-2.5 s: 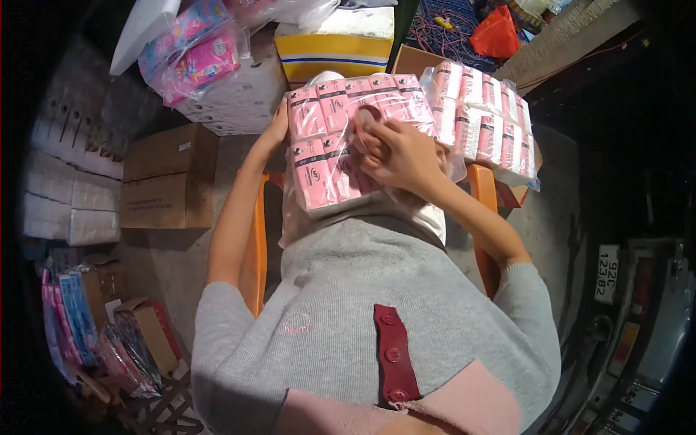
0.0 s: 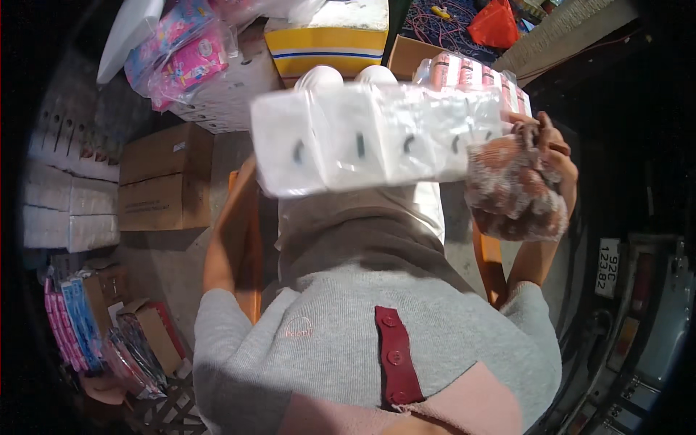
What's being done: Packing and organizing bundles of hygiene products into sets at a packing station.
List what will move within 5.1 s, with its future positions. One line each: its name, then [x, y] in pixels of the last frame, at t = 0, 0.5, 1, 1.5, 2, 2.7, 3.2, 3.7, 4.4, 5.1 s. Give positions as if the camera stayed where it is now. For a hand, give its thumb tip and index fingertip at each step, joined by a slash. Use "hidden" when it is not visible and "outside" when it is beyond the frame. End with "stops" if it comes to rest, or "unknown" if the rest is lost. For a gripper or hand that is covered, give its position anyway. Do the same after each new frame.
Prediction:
pink and white tissue bundle: [375, 136] [367, 138] [365, 138] [367, 133] [364, 135] stops
brown patterned cloth: [515, 185] [441, 140] [359, 188] [413, 81] [395, 170] [395, 64] [397, 148] [382, 66] [399, 146] [362, 71]
left hand: [287, 132]/[289, 120] [314, 165]/[316, 162] [308, 169]/[315, 163] [309, 162]/[312, 159] [308, 170]/[310, 162] [309, 171]/[314, 165] [306, 171]/[313, 164] [310, 160]/[315, 159] [308, 167]/[311, 161] [308, 159]/[313, 160]
right hand: [543, 153]/[522, 130] [446, 123]/[446, 110] [366, 206]/[351, 175] [398, 67]/[406, 53] [409, 189]/[407, 156] [381, 61]/[393, 47] [403, 172]/[404, 143] [365, 56]/[376, 42] [398, 163]/[402, 133] [340, 65]/[353, 48]

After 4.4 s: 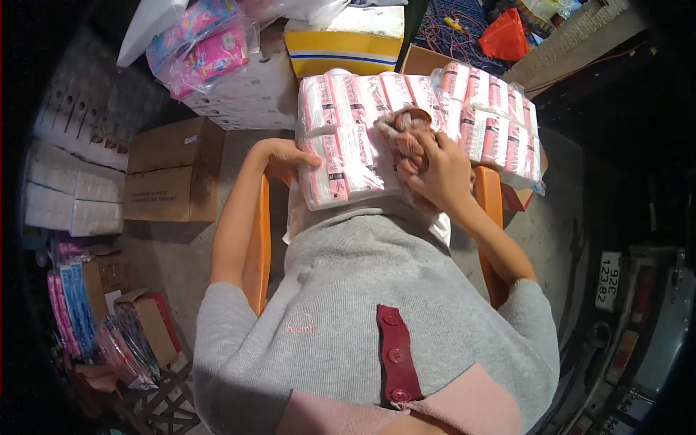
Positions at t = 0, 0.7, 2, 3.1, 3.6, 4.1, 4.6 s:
pink and white tissue bundle: [373, 137] [371, 135] [371, 135] [373, 137] [367, 137] [410, 115] [498, 109]
brown patterned cloth: [409, 147] [375, 76] [351, 77] [429, 105] [461, 145] [530, 147] [542, 149]
left hand: [319, 165]/[321, 161] [320, 157]/[324, 159] [319, 164]/[324, 159] [315, 171]/[323, 164] [310, 176]/[314, 170] [324, 131]/[332, 132] [473, 101]/[453, 114]
right hand: [407, 164]/[412, 135] [354, 68]/[367, 53] [331, 63]/[342, 54] [427, 96]/[439, 79] [453, 127]/[446, 124] [533, 142]/[524, 123] [566, 136]/[563, 125]

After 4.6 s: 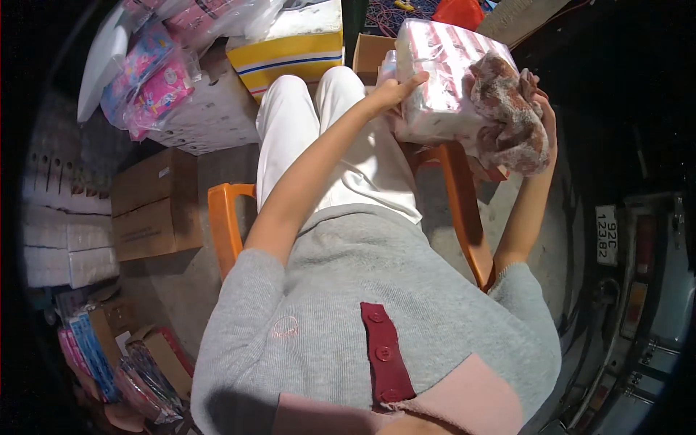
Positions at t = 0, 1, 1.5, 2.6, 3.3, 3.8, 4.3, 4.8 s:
pink and white tissue bundle: hidden outside outside outside outside [340, 157] [356, 153] [332, 152]
brown patterned cloth: [509, 114] [531, 132] [529, 127] [518, 101] [514, 96] [513, 92] [517, 94] [501, 89]
left hand: [426, 78]/[411, 95] [441, 114]/[424, 69] [447, 119]/[416, 61] unknown
right hand: [533, 97]/[529, 86] [542, 120]/[542, 106] [548, 110]/[541, 100] [545, 96]/[544, 83] [541, 97]/[538, 84] [543, 90]/[541, 76] [549, 84]/[544, 70] [523, 88]/[527, 71]

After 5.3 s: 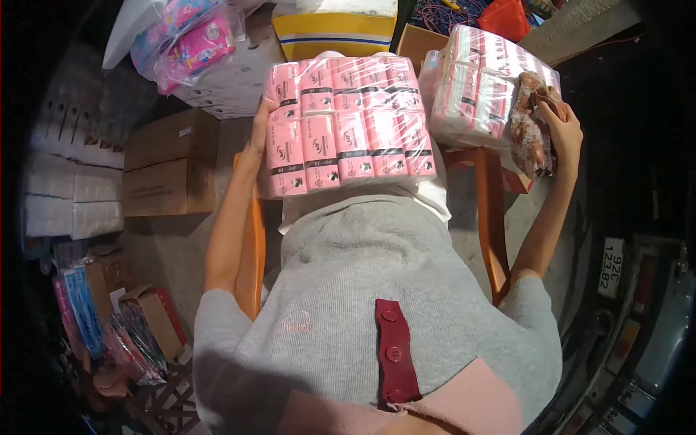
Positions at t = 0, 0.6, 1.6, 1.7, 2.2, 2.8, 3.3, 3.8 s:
pink and white tissue bundle: [348, 124] [343, 125] [354, 134] [353, 137] [351, 155] [353, 152] [351, 142] [353, 129]
brown patterned cloth: [533, 125] [378, 137] [375, 67] [373, 66] [364, 103] [338, 177] [375, 113] [356, 69]
left hand: [274, 103]/[294, 103] [271, 103]/[291, 103] [281, 110]/[297, 120] [281, 115]/[297, 125] [276, 118]/[284, 119] [276, 110]/[287, 112] [274, 89]/[282, 81] [279, 89]/[283, 83]
right hand: [541, 104]/[553, 102] [378, 184]/[384, 144] [369, 71]/[374, 49] [371, 70]/[375, 49] [383, 141]/[363, 96] [364, 200]/[342, 163] [382, 133]/[379, 100] [359, 75]/[355, 49]

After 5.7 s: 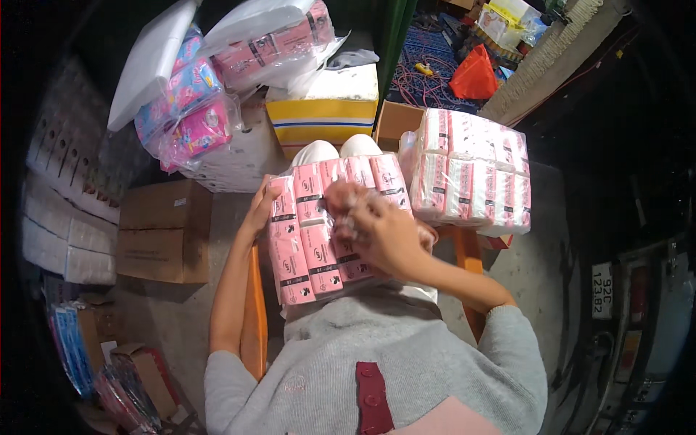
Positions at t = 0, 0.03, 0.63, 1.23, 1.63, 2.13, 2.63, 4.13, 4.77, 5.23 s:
brown patterned cloth: [359, 215] [348, 224] [351, 252] [372, 202] [305, 225] [381, 228] [366, 168] [344, 193] [361, 146] [326, 258]
left hand: [275, 187]/[280, 187] [276, 186]/[281, 187] [279, 184]/[283, 184] [277, 183]/[282, 185] [272, 180]/[277, 172] stops
right hand: [355, 232]/[354, 207] [350, 248]/[346, 223] [368, 277]/[355, 255] [380, 218]/[376, 192] [323, 243]/[314, 213] [388, 244]/[386, 216] [359, 177]/[363, 147] [353, 222]/[342, 194] [350, 137]/[357, 121] [338, 286]/[333, 262]

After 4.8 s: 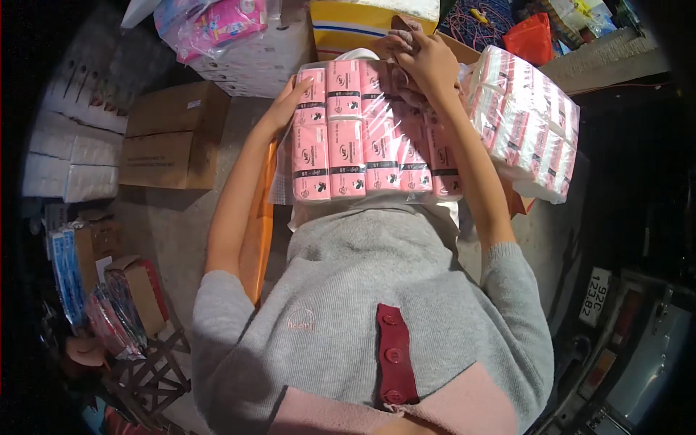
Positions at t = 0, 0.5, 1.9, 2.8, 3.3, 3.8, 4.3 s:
brown patterned cloth: [409, 61] [352, 167] [317, 65] [360, 73] [402, 68] [406, 126] [488, 233]
left hand: [310, 77]/[313, 75] [308, 78]/[312, 76] [263, 69]/[296, 75] [264, 68]/[289, 80] [270, 67]/[290, 80] [284, 77]/[294, 77] [294, 98]/[285, 66]
right hand: [400, 49]/[410, 35] [360, 202]/[360, 173] [302, 57]/[307, 34] [352, 88]/[357, 71] [394, 67]/[398, 43] [394, 142]/[413, 117] [475, 220]/[485, 185]

